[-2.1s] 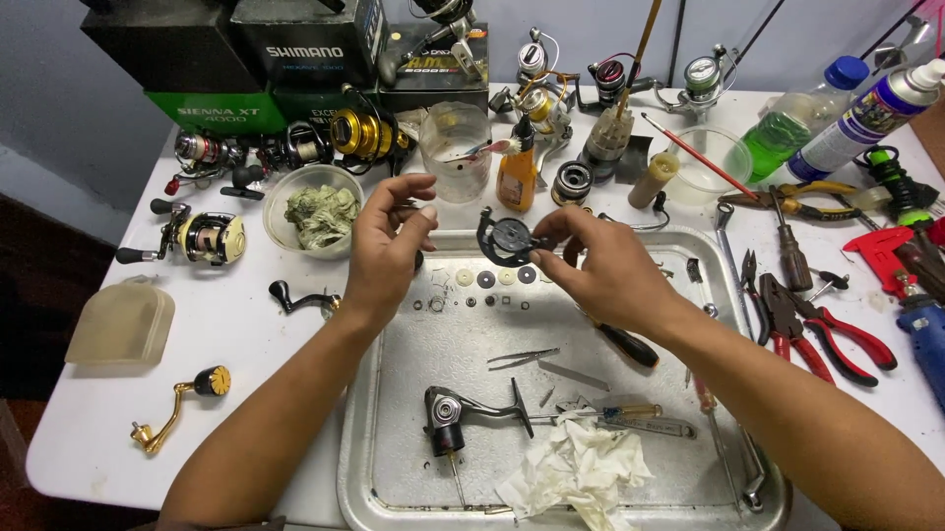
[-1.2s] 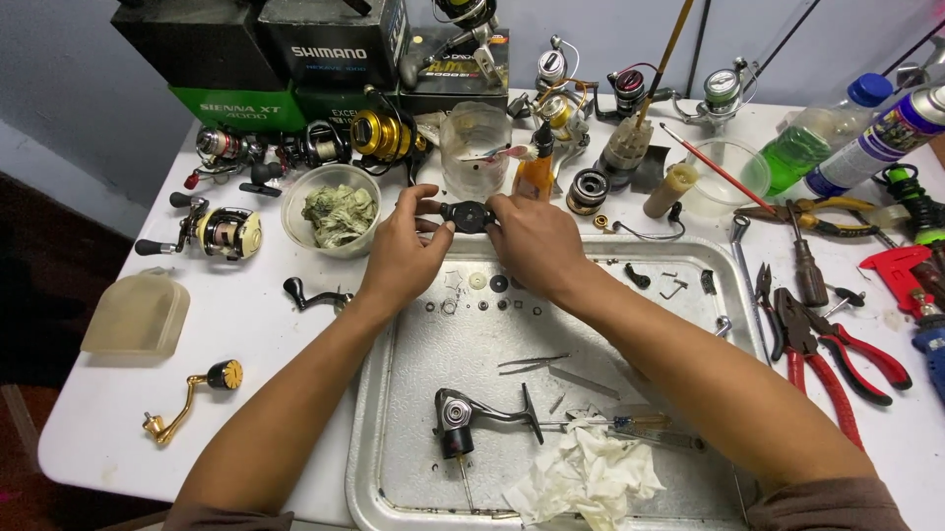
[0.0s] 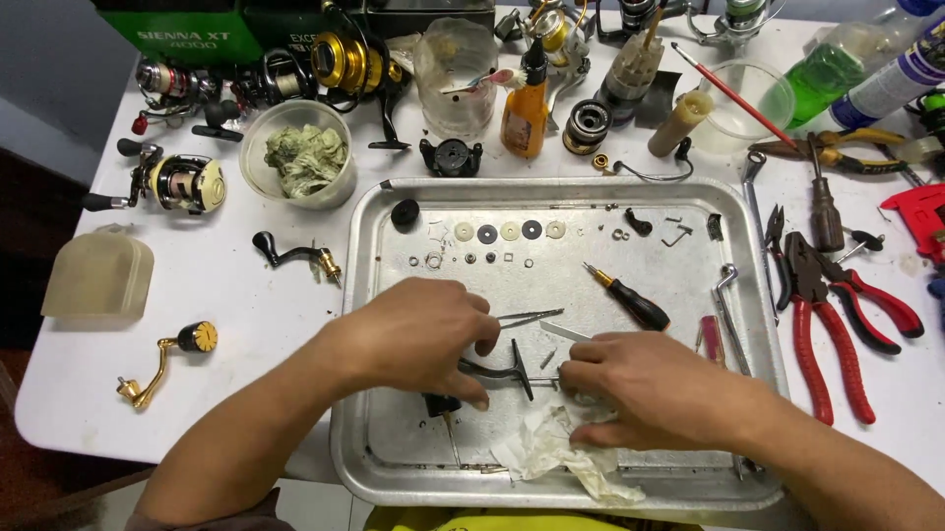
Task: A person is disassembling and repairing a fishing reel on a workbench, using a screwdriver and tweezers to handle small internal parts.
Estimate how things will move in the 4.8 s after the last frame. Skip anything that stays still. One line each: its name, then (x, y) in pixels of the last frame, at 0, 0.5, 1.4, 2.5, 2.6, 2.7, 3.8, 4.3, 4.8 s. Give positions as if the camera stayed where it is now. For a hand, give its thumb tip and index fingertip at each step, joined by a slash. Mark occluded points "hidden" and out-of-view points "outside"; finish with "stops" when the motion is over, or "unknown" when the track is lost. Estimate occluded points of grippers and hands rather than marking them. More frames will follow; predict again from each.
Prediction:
dark spinning reel body with shaft: (450, 386) (461, 362) (487, 271) (529, 334) (529, 334) (528, 334) (526, 355) (507, 263) (500, 248)
crumpled white tissue: (564, 450) (618, 461) (664, 464) (647, 464) (645, 464) (651, 468) (668, 411) stops
silver adjustable wrench: (618, 386) (588, 379) (580, 383) (597, 420) (602, 433) (610, 448) (944, 395) (839, 234) (825, 255)
screwdriver with clear amber handle: (612, 383) (614, 387) (601, 380) (571, 369) (557, 370) (537, 442) stops
left hand: (483, 410)/(473, 358) (475, 363)/(456, 350) (498, 252)/(507, 259) (545, 364)/(518, 353) (546, 363)/(517, 351) (547, 361)/(516, 351) (529, 399)/(516, 371) (526, 304)/(524, 261) (514, 283)/(518, 232)
right hand: (576, 446)/(579, 404) (605, 439)/(623, 438) (621, 405)/(630, 383) (624, 396)/(619, 397) (630, 411)/(619, 409) (631, 422)/(619, 416) (893, 387)/(863, 371) (834, 251)/(859, 239) (801, 294)/(869, 296)

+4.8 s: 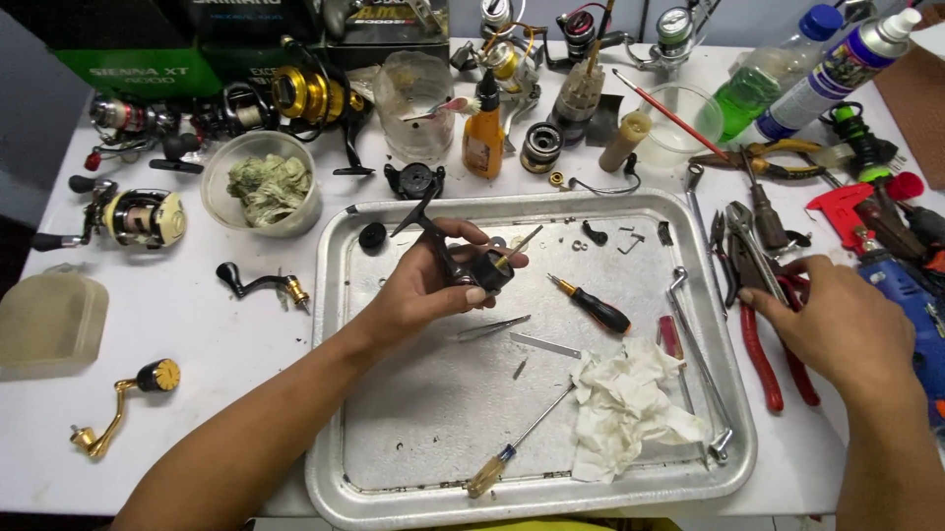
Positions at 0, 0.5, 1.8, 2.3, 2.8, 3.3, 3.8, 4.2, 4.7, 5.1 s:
dark spinning reel body with shaft: (467, 263) (477, 266) (468, 286) stops
silver adjustable wrench: (754, 251) (760, 206) stops
thin red paintbrush: (672, 117) (672, 117) (672, 117) (662, 139) (688, 102) (681, 93) (639, 111) (664, 114) (686, 121) (665, 150)
left hand: (482, 295)/(482, 247) (486, 299)/(486, 248) (491, 323)/(499, 269) (481, 312)/(494, 263) (481, 311)/(494, 266) (482, 313)/(495, 267) (484, 312)/(497, 269) (485, 313)/(500, 268) (484, 313)/(499, 270) (482, 311)/(502, 259)
right hand: (744, 289)/(803, 287) (737, 297)/(783, 271) (575, 257)/(582, 255) (661, 161)/(699, 143) (703, 140)/(721, 140) (653, 112)/(695, 80) (637, 133)/(683, 63) (657, 133)/(706, 80) (659, 136)/(711, 81) (671, 134)/(706, 96)

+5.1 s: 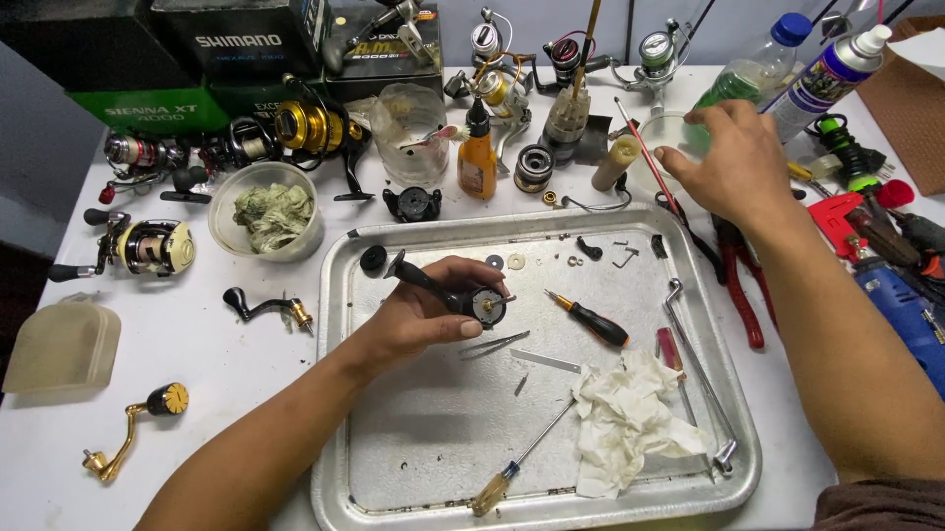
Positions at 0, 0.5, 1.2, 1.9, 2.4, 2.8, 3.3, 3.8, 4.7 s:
dark spinning reel body with shaft: (467, 301) (465, 300) (468, 301) (470, 300) (466, 299) (458, 295) (456, 302) (479, 329) (472, 306)
thin red paintbrush: (654, 170) (642, 205) (637, 155) (695, 142) (692, 135) (691, 144) stops
black and orange screwdriver: (591, 320) (591, 320) (591, 320) (591, 320) (591, 320) (584, 315) (627, 262) (561, 342) (650, 250)
left hand: (478, 331)/(497, 279) (482, 328)/(494, 282) (484, 330)/(496, 283) (480, 331)/(498, 285) (477, 326)/(497, 275) (483, 324)/(491, 273) (484, 339)/(496, 280) (498, 379)/(524, 262) (496, 343)/(510, 265)
right hand: (659, 155)/(691, 117) (650, 175)/(665, 172) (649, 212)/(659, 212) (690, 177)/(716, 186) (687, 169)/(729, 169) (593, 338)/(607, 317) (622, 282)/(616, 250) (526, 339)/(512, 331) (595, 262)/(588, 255)

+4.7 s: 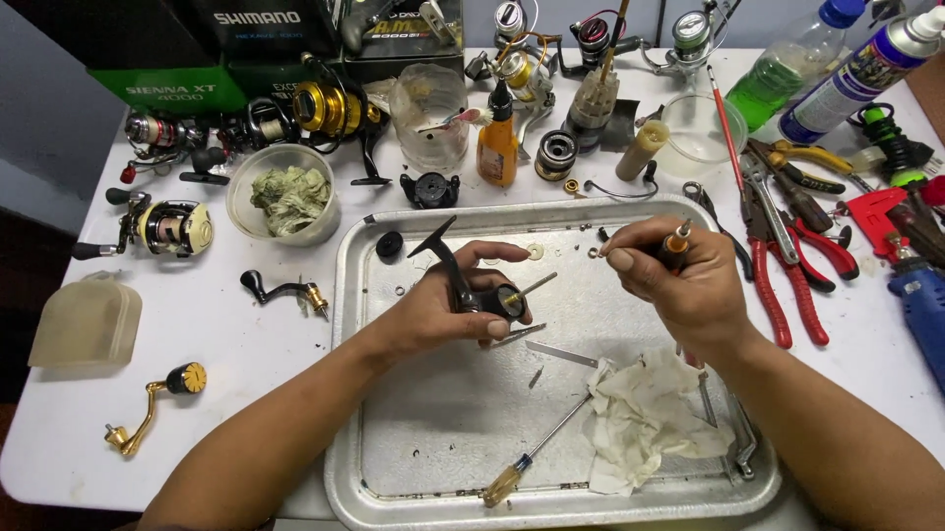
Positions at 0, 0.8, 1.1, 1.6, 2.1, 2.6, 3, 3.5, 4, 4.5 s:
dark spinning reel body with shaft: (484, 296) (471, 285) (482, 299) (485, 303) (468, 268) (473, 279) (483, 282) (491, 290) (493, 288) (484, 278)
crumpled white tissue: (647, 423) (647, 423) (647, 423) (630, 422) (626, 415) (625, 419) (628, 429) stops
black and orange screwdriver: (675, 246) (891, 220) (719, 381) (674, 397) (658, 393) (652, 402) (622, 314) (545, 300) (584, 284) (617, 253)
left hand: (508, 336)/(525, 256) (507, 318)/(503, 247) (525, 333)/(510, 259) (529, 338)/(517, 289) (426, 222)/(489, 219) (440, 232)/(495, 224) (448, 234)/(502, 226) (482, 252)/(506, 244) (490, 264)/(509, 245) (504, 303)/(505, 254)
right hand: (614, 255)/(606, 248) (860, 215)/(893, 138) (683, 407)/(673, 357) (643, 437)/(647, 379) (628, 446)/(643, 375) (642, 416)/(642, 396) (591, 330)/(591, 302) (528, 301)/(512, 254) (550, 287)/(559, 236) (596, 248)/(604, 222)

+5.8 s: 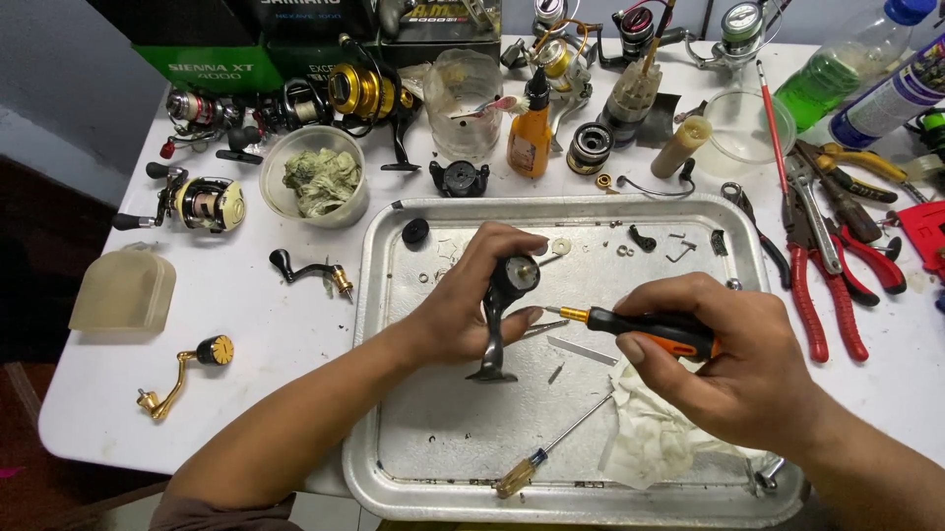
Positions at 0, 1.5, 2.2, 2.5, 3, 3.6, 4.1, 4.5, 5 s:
dark spinning reel body with shaft: (506, 292) (523, 301) (522, 305) (520, 302) (521, 301) (518, 302) (512, 298) (502, 293) (500, 292)
black and orange screwdriver: (642, 327) (638, 314) (612, 333) (606, 329) (601, 327) (600, 313) (587, 324) (578, 327) (565, 335)
left hand: (537, 314)/(542, 244) (527, 318)/(542, 282) (550, 337)/(544, 302) (552, 332)/(541, 296) (551, 330)/(539, 293) (546, 321)/(537, 295) (544, 311)/(533, 284) (533, 282)/(509, 290) (529, 283)/(504, 292)
right hand: (628, 345)/(625, 309) (629, 333)/(632, 304) (595, 348)/(598, 320) (592, 345)/(593, 317) (588, 342)/(588, 319) (590, 329)/(589, 307) (590, 332)/(576, 300) (568, 337)/(558, 334) (558, 354)/(553, 328)

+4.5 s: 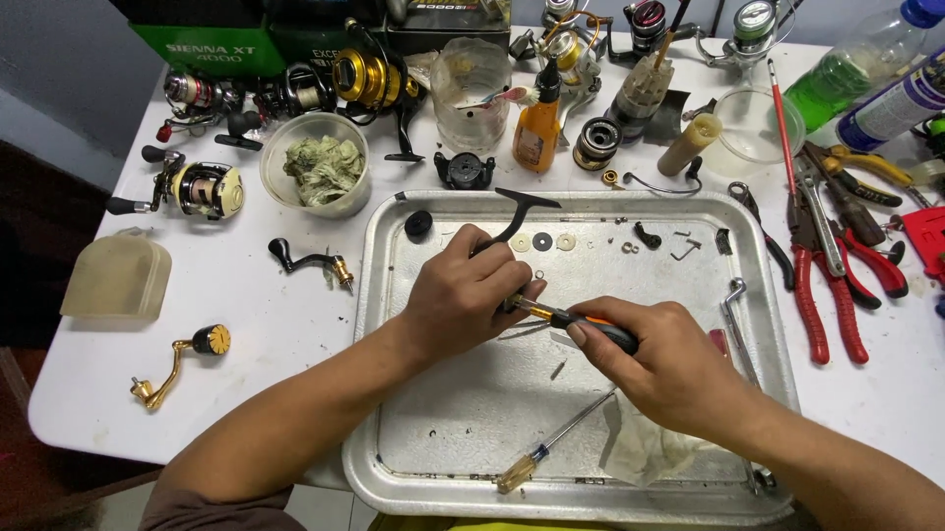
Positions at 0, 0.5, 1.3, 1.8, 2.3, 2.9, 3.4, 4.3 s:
black and orange screwdriver: (583, 324) (570, 333) (572, 326) (569, 323) (587, 346) (585, 342) (575, 339) (586, 344)
left hand: (540, 278)/(515, 285) (535, 279)/(510, 288) (540, 292)/(517, 289) (542, 281)/(518, 281) (553, 314)/(538, 284) (550, 310)/(533, 282) (540, 285)/(505, 297) (543, 287)/(517, 281)
right hand: (573, 334)/(562, 331) (562, 352)/(557, 325) (572, 321)/(582, 329) (562, 350)/(579, 317) (578, 363)/(588, 329) (579, 357)/(587, 326) (563, 343)/(581, 384) (569, 361)/(594, 338)

